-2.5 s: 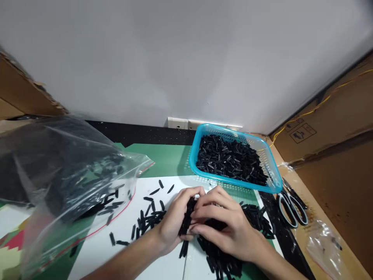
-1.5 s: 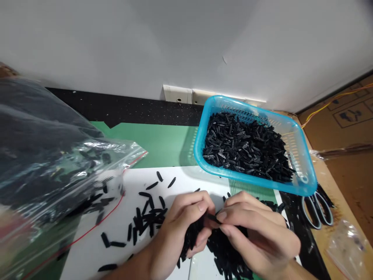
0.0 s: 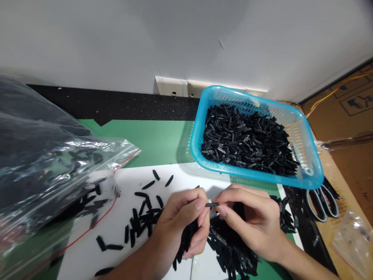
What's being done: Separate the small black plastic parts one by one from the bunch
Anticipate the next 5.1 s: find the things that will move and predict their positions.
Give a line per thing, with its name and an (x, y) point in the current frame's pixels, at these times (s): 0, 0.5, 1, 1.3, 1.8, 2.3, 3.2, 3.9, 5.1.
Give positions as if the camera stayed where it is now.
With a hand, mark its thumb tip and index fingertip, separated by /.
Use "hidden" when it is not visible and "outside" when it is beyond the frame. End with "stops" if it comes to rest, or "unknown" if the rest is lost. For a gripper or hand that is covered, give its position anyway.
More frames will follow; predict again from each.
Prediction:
bunch of small black plastic parts: (187, 236) (188, 238) (190, 229) (193, 227) (194, 227) (196, 226) (192, 227) stops
small black plastic part: (212, 205) (214, 203) (217, 212) (216, 212) (218, 215) (218, 219) (220, 213) stops
left hand: (207, 197)/(198, 225) (209, 196)/(198, 225) (218, 203)/(200, 235) (218, 205)/(201, 240) (219, 214)/(201, 244) (219, 214)/(202, 244) (215, 212)/(198, 245) (217, 210)/(200, 245) (219, 216)/(201, 251)
right hand: (217, 208)/(213, 209) (219, 206)/(215, 205) (230, 218)/(219, 221) (230, 214)/(219, 218) (225, 215)/(218, 224) (221, 218)/(224, 228) (233, 207)/(235, 212) (226, 216)/(221, 221) (228, 211)/(226, 210)

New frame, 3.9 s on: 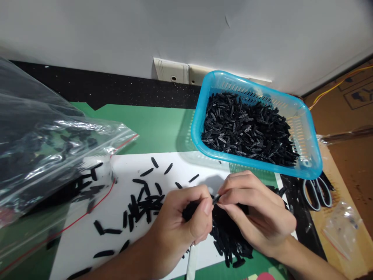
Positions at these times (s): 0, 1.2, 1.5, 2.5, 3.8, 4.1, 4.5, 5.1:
bunch of small black plastic parts: (190, 212) (190, 215) (190, 216) (190, 214) (190, 215) (194, 217) (192, 228) (192, 227)
small black plastic part: hidden hidden hidden hidden (194, 206) (198, 208) (206, 204) (215, 198)
left hand: (215, 196)/(197, 229) (217, 201)/(198, 235) (216, 204)/(198, 235) (216, 197)/(199, 231) (209, 207)/(212, 209) (208, 206)/(209, 182) (210, 205)/(209, 190) (211, 192)/(206, 223)
right hand: (224, 203)/(219, 206) (226, 198)/(224, 196) (217, 207)/(219, 198) (223, 204)/(228, 200) (236, 193)/(227, 189) (208, 211)/(201, 208) (214, 198)/(215, 205) (223, 197)/(223, 201)

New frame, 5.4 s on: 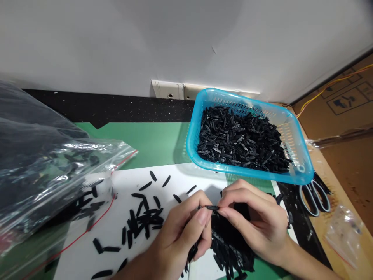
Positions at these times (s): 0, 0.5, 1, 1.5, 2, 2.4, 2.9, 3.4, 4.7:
small black plastic part: (212, 208) (212, 210) (213, 207) (212, 206) (229, 196) (216, 200) (258, 160) hidden hidden
small black plastic part: hidden hidden hidden hidden hidden hidden hidden (204, 230) (211, 207)
left hand: (206, 204)/(204, 236) (205, 205)/(203, 238) (204, 203)/(203, 232) (202, 202)/(203, 233) (208, 203)/(208, 225) (208, 202)/(209, 228) (202, 197)/(208, 217) (195, 192)/(209, 195) (208, 202)/(205, 229)
right hand: (220, 209)/(220, 213) (223, 211)/(220, 214) (223, 207)/(217, 205) (224, 206)/(217, 206) (239, 202)/(232, 203) (224, 198)/(222, 203) (259, 173)/(258, 167) (210, 230)/(206, 231) (220, 209)/(215, 210)

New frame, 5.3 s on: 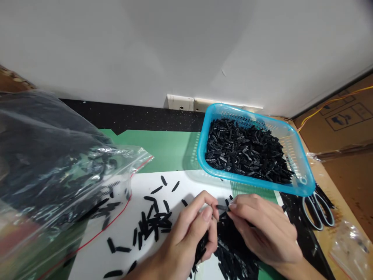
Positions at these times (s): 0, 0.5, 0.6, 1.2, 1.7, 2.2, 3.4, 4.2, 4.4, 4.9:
bunch of small black plastic parts: (201, 245) (201, 245) (200, 244) (199, 243) (197, 233) stops
small black plastic part: (222, 208) (219, 210) (219, 210) (218, 214) (219, 215) (220, 215) (221, 216) (220, 212) stops
left hand: (212, 202)/(215, 224) (216, 205)/(215, 219) (216, 205)/(215, 219) (215, 206)/(210, 224) (215, 209)/(210, 226) (217, 211)/(213, 229) (217, 212)/(212, 226) (217, 206)/(215, 220) (218, 205)/(217, 219) (215, 207)/(213, 226)
right hand: (236, 208)/(230, 216) (232, 212)/(226, 219) (232, 214)/(226, 220) (229, 221)/(223, 224) (223, 218)/(227, 225) (222, 224)/(229, 224) (222, 223)/(231, 223) (229, 217)/(228, 223) (229, 218)/(228, 224) (228, 221)/(224, 224)

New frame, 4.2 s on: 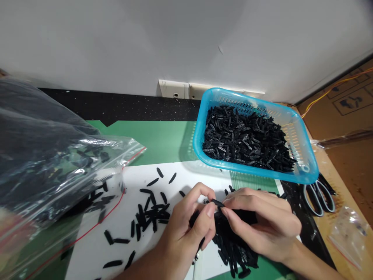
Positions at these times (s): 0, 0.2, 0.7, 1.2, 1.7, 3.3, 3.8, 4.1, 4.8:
left hand: (214, 198)/(213, 211) (214, 197)/(214, 210) (211, 199)/(210, 217) (213, 199)/(209, 220) (216, 199)/(214, 216) (217, 200)/(215, 220) (213, 204)/(212, 218) (214, 201)/(210, 220) (211, 200)/(204, 217)
right hand: (226, 208)/(226, 214) (226, 209)/(225, 216) (226, 212)/(221, 215) (224, 209)/(216, 206) (222, 207)/(216, 204) (231, 213)/(217, 205) (236, 235)/(217, 208) (229, 234)/(208, 214) (230, 233)/(212, 206)

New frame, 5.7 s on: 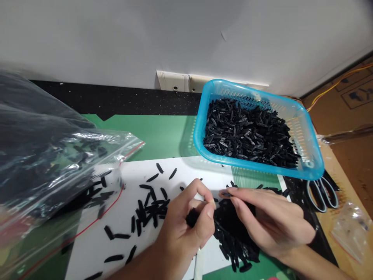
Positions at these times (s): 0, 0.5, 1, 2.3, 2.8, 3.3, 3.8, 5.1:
bunch of small black plastic parts: (192, 218) (195, 219) (195, 220) (203, 232) (195, 224) (194, 227) (192, 221) (191, 222)
small black plastic part: (226, 195) (222, 200) (223, 201) (230, 213) (218, 205) (224, 205) (224, 201) hidden
left hand: (213, 201)/(208, 215) (215, 201)/(218, 211) (216, 203)/(221, 215) (221, 218)/(230, 227) (211, 207)/(215, 220) (214, 208)/(221, 218) (214, 203)/(221, 212) (210, 198)/(218, 210)
right hand: (237, 196)/(226, 192) (225, 201)/(222, 203) (224, 203)/(224, 203) (229, 208)/(235, 217) (244, 194)/(242, 203) (240, 194)/(242, 210) (229, 203)/(234, 204) (260, 160)/(261, 151)

